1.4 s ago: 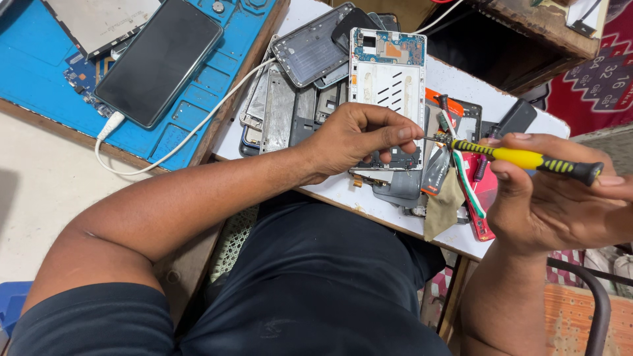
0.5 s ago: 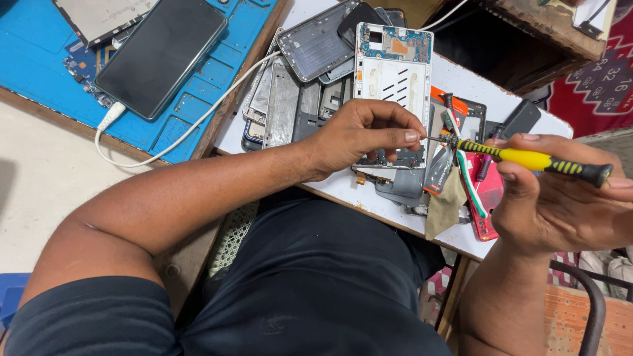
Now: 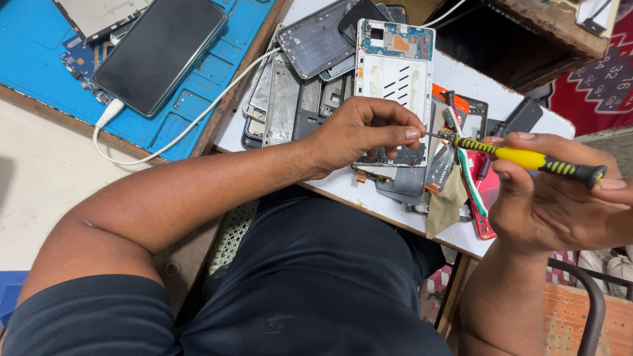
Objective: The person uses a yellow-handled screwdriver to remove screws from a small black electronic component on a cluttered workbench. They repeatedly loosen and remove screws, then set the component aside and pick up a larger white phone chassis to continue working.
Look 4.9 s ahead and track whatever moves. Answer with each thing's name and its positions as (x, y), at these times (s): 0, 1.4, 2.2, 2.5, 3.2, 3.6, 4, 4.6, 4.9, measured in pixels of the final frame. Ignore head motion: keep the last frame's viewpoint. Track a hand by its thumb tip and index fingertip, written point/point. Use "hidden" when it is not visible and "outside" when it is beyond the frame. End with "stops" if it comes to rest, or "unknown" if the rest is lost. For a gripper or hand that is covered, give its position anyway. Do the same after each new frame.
yellow and black screwdriver: (515, 156) (432, 175) (412, 174) (413, 173) (411, 173) (382, 167) (391, 166) (386, 161) (378, 160)
left hand: (413, 135)/(422, 133) (370, 140)/(372, 140) (365, 146)/(369, 145) (366, 145)/(369, 145) (364, 145)/(365, 143) (365, 141)/(365, 139) (366, 144)/(368, 142) (370, 141)/(375, 137) (370, 140)/(374, 135)
right hand: (510, 152)/(601, 167) (425, 182)/(475, 190) (407, 179)/(452, 186) (407, 178)/(453, 186) (404, 178)/(450, 184) (376, 173)/(411, 178) (376, 171)/(425, 165) (370, 177)/(414, 175) (368, 172)/(413, 165)

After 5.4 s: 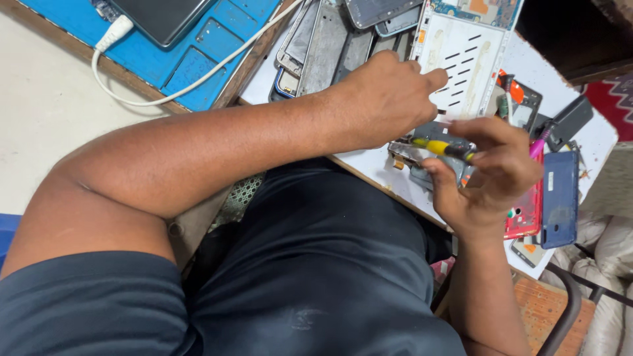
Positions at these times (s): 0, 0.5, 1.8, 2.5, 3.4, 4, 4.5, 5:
yellow and black screwdriver: (435, 146) (436, 143) (508, 175) (502, 176) (505, 177) (501, 178) (524, 181) (525, 182)
white phone chassis: (459, 65) (462, 61) (492, 61) stops
left hand: (405, 115)/(404, 111) (402, 115)/(412, 112) (457, 179)/(458, 152) (476, 159)/(475, 150) (478, 148)/(470, 141) (462, 157)/(460, 143) (462, 143)/(453, 140) (457, 136)/(452, 130)
right hand: (417, 153)/(472, 162) (408, 155)/(461, 165) (520, 180)/(545, 188) (507, 180)/(540, 192) (511, 183)/(543, 197) (507, 183)/(539, 193) (533, 192)/(567, 208) (535, 192)/(568, 210)

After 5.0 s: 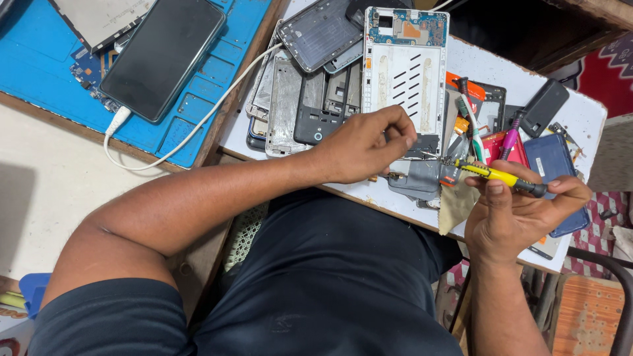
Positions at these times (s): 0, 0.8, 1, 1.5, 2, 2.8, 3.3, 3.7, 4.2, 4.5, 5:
yellow and black screwdriver: (490, 173) (485, 177) (482, 180) (482, 183) (481, 184) (481, 177) (482, 179) (483, 169) (482, 140) (447, 144) (444, 141)
left hand: (407, 147)/(407, 142) (408, 153)/(408, 148) (409, 154)/(408, 149) (408, 157)/(407, 151) (408, 158)/(407, 152) (405, 163)/(407, 151) (406, 160)/(406, 152) (378, 161)/(379, 146) (354, 167)/(353, 158) (356, 172)/(350, 167) (357, 172)/(350, 167)
right hand: (496, 180)/(542, 191) (487, 182)/(537, 198) (484, 183)/(534, 199) (483, 188)/(536, 206) (482, 186)/(536, 204) (476, 180)/(535, 196) (479, 179)/(535, 197) (475, 166)/(536, 187) (471, 144)/(525, 159) (441, 150)/(493, 155) (438, 147)/(488, 152)

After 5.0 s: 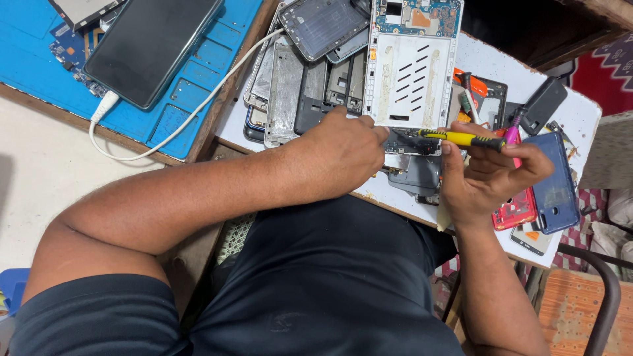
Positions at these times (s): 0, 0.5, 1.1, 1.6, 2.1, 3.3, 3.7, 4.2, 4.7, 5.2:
yellow and black screwdriver: (455, 136) (455, 136) (452, 138) (455, 136) (452, 139) (454, 139) (456, 135) (457, 133) (449, 121) (448, 127)
white phone chassis: (410, 76) (411, 76) (411, 76) (410, 77) (411, 77) (416, 75) (417, 74) (419, 71) (424, 65) (421, 73)
left hand: (361, 166)/(353, 160) (362, 168)/(355, 160) (363, 170)/(355, 161) (365, 169)/(355, 162) (368, 170)/(357, 163) (364, 169)/(356, 158) (365, 168)/(356, 158) (366, 169)/(359, 156) (371, 150)/(382, 127) (361, 147)/(385, 129)
right hand: (447, 142)/(501, 151) (449, 142)/(501, 150) (446, 145)/(497, 151) (450, 140)/(503, 151) (448, 145)/(501, 151) (449, 145)/(504, 150) (453, 143)/(506, 150) (449, 136)/(501, 140) (441, 133)/(490, 129) (441, 138)/(486, 133)

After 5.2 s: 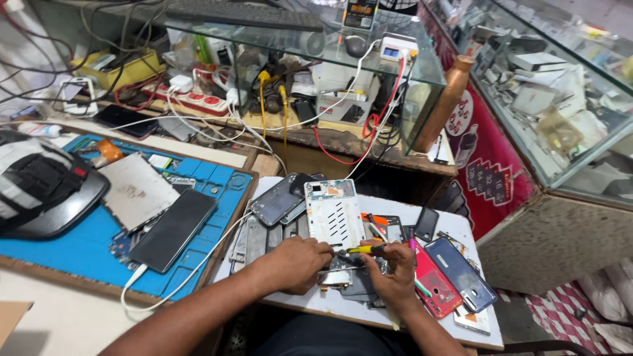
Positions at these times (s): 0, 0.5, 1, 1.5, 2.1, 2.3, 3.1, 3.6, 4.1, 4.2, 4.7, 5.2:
yellow and black screwdriver: (363, 249) (382, 245) (374, 247) (389, 243) (384, 257) (383, 258) (381, 257) (369, 252) (360, 230) (359, 228) (354, 226) (354, 224)
white phone chassis: (334, 222) (332, 221) (328, 220) (322, 222) stops
left hand: (311, 276)/(326, 260) (328, 267)/(329, 261) (327, 263)/(323, 247) (328, 262)/(329, 257) (328, 260)/(329, 257) (327, 261)/(329, 259) (327, 261)/(328, 258) (320, 265)/(315, 254) (318, 268)/(311, 256) (318, 267)/(311, 256) (314, 262)/(309, 258) (313, 262)/(309, 257)
right hand: (364, 258)/(384, 247) (382, 254)/(410, 244) (373, 253)/(399, 243) (390, 246)/(420, 238) (383, 262)/(415, 262) (381, 264)/(413, 262) (380, 263)/(411, 260) (368, 258)/(396, 254) (358, 235)/(378, 215) (360, 232)/(382, 212) (354, 230)/(375, 209) (355, 228)/(373, 206)

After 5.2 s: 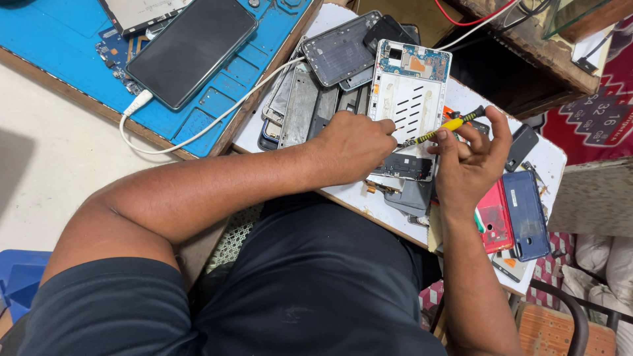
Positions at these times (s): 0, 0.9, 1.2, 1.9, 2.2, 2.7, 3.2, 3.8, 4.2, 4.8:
yellow and black screwdriver: (446, 128) (446, 132) (446, 132) (451, 135) (456, 134) (457, 136) (470, 152) (472, 147) (474, 149) (460, 158)
left hand: (377, 159)/(373, 150) (379, 157)/(382, 148) (379, 155)/(384, 152) (377, 157)/(381, 146) (378, 158)/(386, 142) (405, 165)/(400, 156) (395, 156)/(391, 151) (399, 159)/(395, 152) (397, 160)/(393, 152) (393, 157)/(391, 147)
right hand: (444, 133)/(489, 113) (443, 140)/(488, 123) (443, 139)/(489, 123) (448, 140)/(493, 131) (453, 139)/(500, 128) (463, 134)/(498, 120) (468, 154)/(522, 156) (470, 149)/(522, 150) (472, 150)/(524, 152) (456, 164)/(506, 169)

